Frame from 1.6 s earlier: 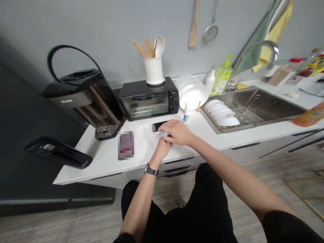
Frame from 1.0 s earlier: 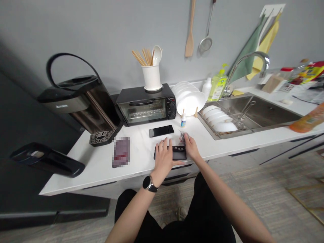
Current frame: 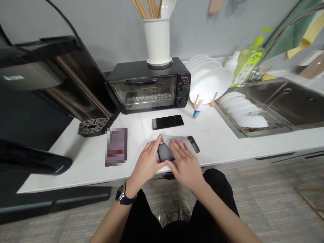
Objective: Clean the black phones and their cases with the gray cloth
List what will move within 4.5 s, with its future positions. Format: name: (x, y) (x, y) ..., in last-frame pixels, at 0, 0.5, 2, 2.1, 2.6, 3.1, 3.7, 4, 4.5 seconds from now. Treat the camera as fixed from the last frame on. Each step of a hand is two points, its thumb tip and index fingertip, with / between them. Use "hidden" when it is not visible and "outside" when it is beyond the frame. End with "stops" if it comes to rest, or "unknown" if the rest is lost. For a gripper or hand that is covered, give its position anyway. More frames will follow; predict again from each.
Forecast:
gray cleaning cloth: (175, 143) (181, 145) (168, 152) (173, 153) (168, 148) (187, 145) (187, 151) (177, 147) (187, 150)
right hand: (167, 162)/(168, 144) (183, 162)/(178, 148) (166, 173)/(162, 156) (177, 171)/(172, 154) (157, 165)/(160, 148) (182, 155)/(185, 139) (186, 165)/(183, 148) (168, 158)/(172, 141) (185, 163)/(185, 145)

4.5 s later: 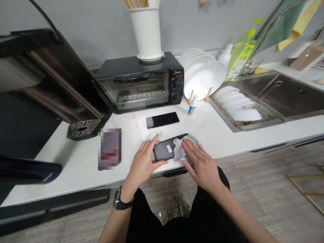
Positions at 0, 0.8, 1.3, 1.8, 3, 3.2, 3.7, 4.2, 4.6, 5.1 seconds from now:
gray cleaning cloth: (183, 148) (183, 146) (168, 154) (162, 142) (172, 143) (160, 150) (174, 146) (184, 156) (182, 123) (190, 138)
black phone in a dark case with a small sticker: (173, 147) (173, 147) (174, 149) (174, 147) (173, 147) (174, 147) (175, 148) (173, 126) stops
black phone with a glossy gray back and barcode label: (163, 119) (163, 119) (163, 119) (163, 119) (163, 119) (163, 119) (163, 119) (165, 119) (159, 118) (175, 148)
left hand: (164, 160)/(159, 135) (164, 160)/(158, 133) (159, 159)/(156, 134) (156, 156)/(155, 134) (160, 158)/(156, 134) (158, 157)/(156, 134) (165, 159)/(161, 137) (162, 127)/(161, 118) (155, 131)/(154, 126) (171, 152)/(169, 139)
right hand: (181, 161)/(181, 143) (182, 156)/(183, 137) (165, 170)/(163, 151) (149, 156)/(160, 138) (163, 155)/(168, 139) (155, 166)/(154, 148) (181, 148)/(175, 141) (184, 161)/(176, 154) (187, 123)/(180, 126) (192, 139)/(189, 135)

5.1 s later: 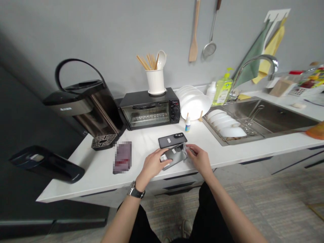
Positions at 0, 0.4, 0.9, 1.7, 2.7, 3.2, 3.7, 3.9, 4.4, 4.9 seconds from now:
gray cleaning cloth: (185, 148) (198, 142) (178, 148) (174, 149) (165, 154) (184, 154) (162, 162) (177, 161) (162, 161) (181, 159)
left hand: (170, 160)/(169, 150) (172, 167)/(170, 151) (166, 167)/(164, 149) (165, 167)/(163, 149) (163, 167)/(162, 147) (168, 169)/(162, 147) (161, 168)/(161, 148) (167, 170)/(163, 148) (163, 167)/(162, 148) (167, 170)/(162, 147)
right hand: (186, 149)/(185, 146) (194, 142)/(194, 142) (178, 161)/(173, 150) (172, 161)/(171, 150) (164, 165)/(162, 155) (185, 161)/(183, 149) (160, 176)/(158, 163) (179, 171)/(176, 158) (159, 170)/(160, 156) (184, 166)/(182, 154)

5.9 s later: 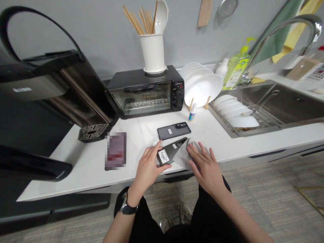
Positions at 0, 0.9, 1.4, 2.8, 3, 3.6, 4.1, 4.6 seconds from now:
gray cleaning cloth: (185, 154) (181, 157) (165, 150) (186, 154) (186, 145) (175, 161) (174, 148) (180, 159)
left hand: (169, 165)/(162, 141) (167, 165)/(161, 141) (163, 162)/(162, 141) (167, 165)/(162, 142) (168, 165)/(163, 142) (163, 164)/(162, 142) (167, 163)/(163, 142) (166, 164)/(163, 143)
right hand: (188, 162)/(185, 148) (182, 168)/(177, 156) (162, 159)/(164, 145) (186, 163)/(182, 150) (184, 154)/(185, 140) (174, 174)/(171, 158) (165, 158)/(171, 142) (178, 172)/(177, 154)

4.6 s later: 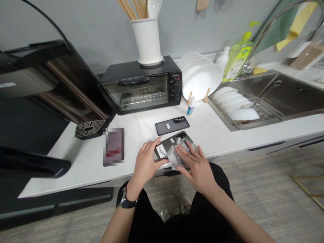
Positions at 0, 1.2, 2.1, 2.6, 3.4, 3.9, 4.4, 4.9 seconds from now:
gray cleaning cloth: (178, 153) (184, 142) (185, 142) (162, 148) (163, 148) (185, 150) (162, 153) (184, 138)
right hand: (176, 166)/(175, 149) (180, 148)/(185, 133) (182, 151)/(184, 136) (152, 166)/(158, 146) (153, 161)/(160, 142) (183, 150)/(184, 136) (157, 169)/(159, 151) (179, 144)/(184, 131)

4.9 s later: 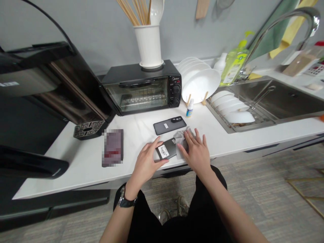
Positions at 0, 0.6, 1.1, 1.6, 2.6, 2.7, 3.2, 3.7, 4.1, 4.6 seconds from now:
gray cleaning cloth: (183, 139) (170, 153) (163, 146) (183, 148) (182, 142) (170, 142) (180, 156) (161, 149) (188, 150) (162, 151)
right hand: (177, 145)/(183, 132) (170, 165)/(168, 151) (158, 155)/(161, 141) (183, 151)/(184, 138) (177, 146)/(180, 134) (167, 150)/(170, 137) (179, 160)/(177, 146) (156, 163)/(158, 146) (185, 153)/(184, 139) (160, 164)/(160, 148)

